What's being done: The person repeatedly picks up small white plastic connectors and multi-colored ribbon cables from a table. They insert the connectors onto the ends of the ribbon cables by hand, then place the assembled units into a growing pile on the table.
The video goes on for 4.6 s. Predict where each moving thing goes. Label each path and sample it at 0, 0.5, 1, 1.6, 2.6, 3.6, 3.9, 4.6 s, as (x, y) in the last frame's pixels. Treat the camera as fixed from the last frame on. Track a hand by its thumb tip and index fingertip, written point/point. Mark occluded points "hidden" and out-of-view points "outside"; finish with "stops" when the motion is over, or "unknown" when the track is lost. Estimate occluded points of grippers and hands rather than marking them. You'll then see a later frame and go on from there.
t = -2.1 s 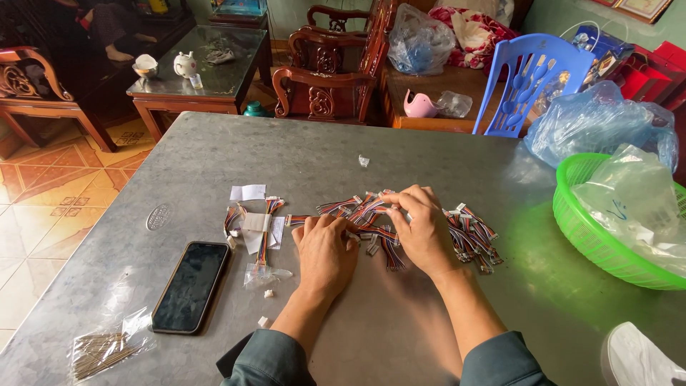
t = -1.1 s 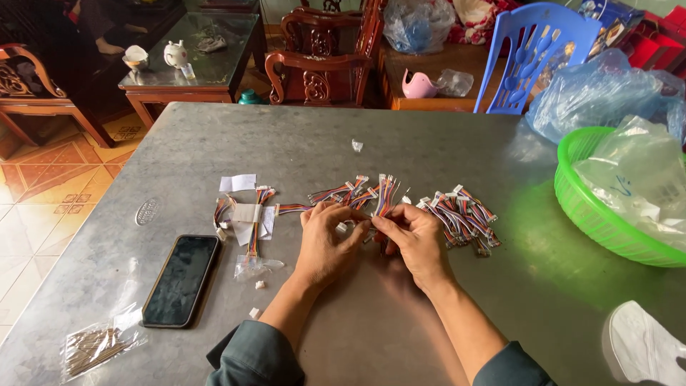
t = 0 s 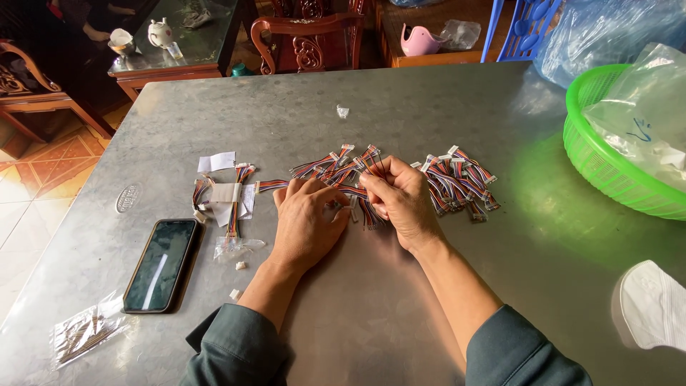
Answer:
multi-colored ribbon cable: (375, 175) (364, 182) (359, 181) (359, 186) (365, 182) stops
left hand: (347, 214)/(343, 207) (339, 185)/(345, 174) (338, 181)/(342, 178) (339, 186)/(341, 180) (341, 196)/(346, 176) (343, 197)/(348, 179) (345, 188)/(347, 183) (345, 201)/(350, 179)
right hand: (361, 177)/(366, 180) (353, 186)/(360, 185) (344, 195)/(349, 190) (341, 198)/(347, 196) (353, 195)/(360, 192) (349, 196)/(357, 192) (347, 195)/(354, 190) (356, 194)/(362, 191)

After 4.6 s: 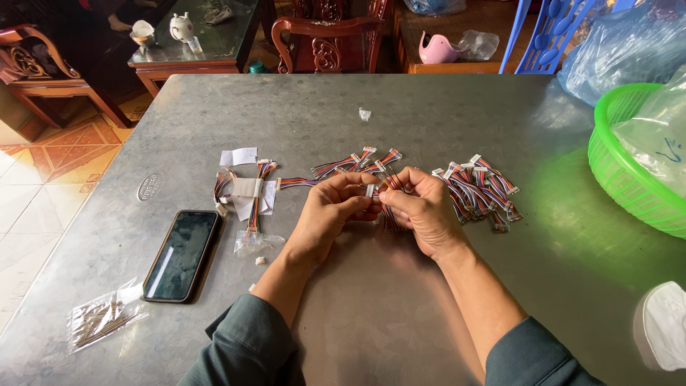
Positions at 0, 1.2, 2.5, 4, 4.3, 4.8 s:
left hand: (371, 203)/(376, 181) (372, 200)/(375, 182) (374, 185)/(376, 186) (371, 192)/(378, 182) stops

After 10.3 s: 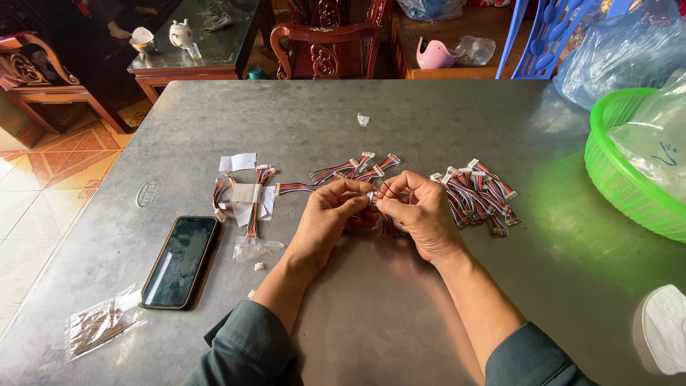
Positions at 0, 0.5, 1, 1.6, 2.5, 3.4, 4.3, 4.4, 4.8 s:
multi-colored ribbon cable: (386, 193) (381, 193) (387, 195) (385, 195) (386, 198) (385, 198) (434, 187) (442, 184) (454, 184)
small white plastic connector: (371, 196) (373, 197) (372, 197) (370, 197) (371, 198) (373, 199) (418, 173) (426, 169) (438, 168)
left hand: (369, 200)/(375, 189) (372, 199)/(371, 193) (373, 200)/(372, 194) (369, 202)/(375, 190) (371, 204)/(375, 193) (372, 203)/(378, 190) (239, 221)/(215, 191) (235, 240)/(199, 213) (217, 242)/(187, 219)
right hand: (376, 205)/(385, 203) (372, 205)/(380, 204) (379, 207)/(388, 205) (378, 207)/(387, 207) (377, 207)/(389, 206) (378, 210)/(389, 208) (421, 180)/(430, 185) (429, 178)/(440, 183) (440, 178)/(450, 182)

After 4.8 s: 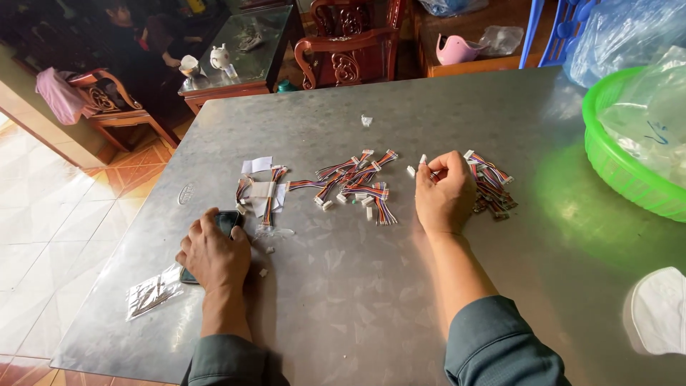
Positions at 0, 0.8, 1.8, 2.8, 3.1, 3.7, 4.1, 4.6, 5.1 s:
multi-colored ribbon cable: hidden hidden hidden hidden (354, 219) (368, 210) (365, 210) (386, 168) (375, 180)
loose bunch of ribbon cables: (353, 182) (368, 178) (352, 202) (331, 213) (331, 207) (302, 183) stops
left hand: (239, 232)/(216, 214) (361, 190)/(348, 177) (324, 165)/(336, 158) (298, 161)/(305, 184) (335, 185)/(332, 225) (348, 236)/(351, 258) (350, 203)/(355, 193) (341, 201)/(349, 193) (364, 202)/(361, 202)
right hand: (425, 169)/(432, 172) (394, 176)/(394, 161) (347, 175)/(346, 174) (361, 216)/(355, 204) (362, 236)/(365, 233) (397, 200)/(392, 194) (379, 217)/(381, 205) (387, 191)/(388, 183) (368, 194)/(375, 195)

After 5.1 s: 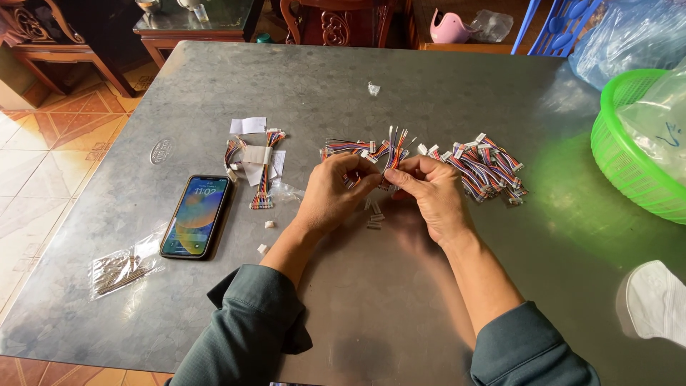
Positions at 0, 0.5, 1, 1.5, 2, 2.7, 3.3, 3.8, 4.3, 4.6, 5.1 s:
multi-colored ribbon cable: (396, 155) (419, 157) (413, 157) (400, 162) (395, 164) (394, 166) (394, 162) stops
small white plastic connector: hidden hidden hidden (369, 157) (373, 160) (375, 163) (376, 165) (381, 167) (381, 168) (381, 168) (385, 172)
left hand: (382, 179)/(378, 179) (388, 234)/(375, 215) (383, 207)/(377, 197) (373, 162)/(371, 150) (372, 162)/(376, 151) (375, 165)/(379, 154) (375, 167)/(381, 158) (385, 170)/(386, 159) (380, 176)/(384, 156) (381, 173)/(385, 160) (386, 168)/(386, 166)
right hand: (385, 171)/(392, 172) (407, 151)/(411, 149) (402, 165)/(405, 164) (389, 173)/(394, 169) (383, 175)/(389, 173) (384, 176)/(387, 170) (387, 171)/(388, 171) (389, 172)/(395, 171) (391, 180)/(398, 176) (387, 178)/(389, 175) (390, 175)/(396, 172)

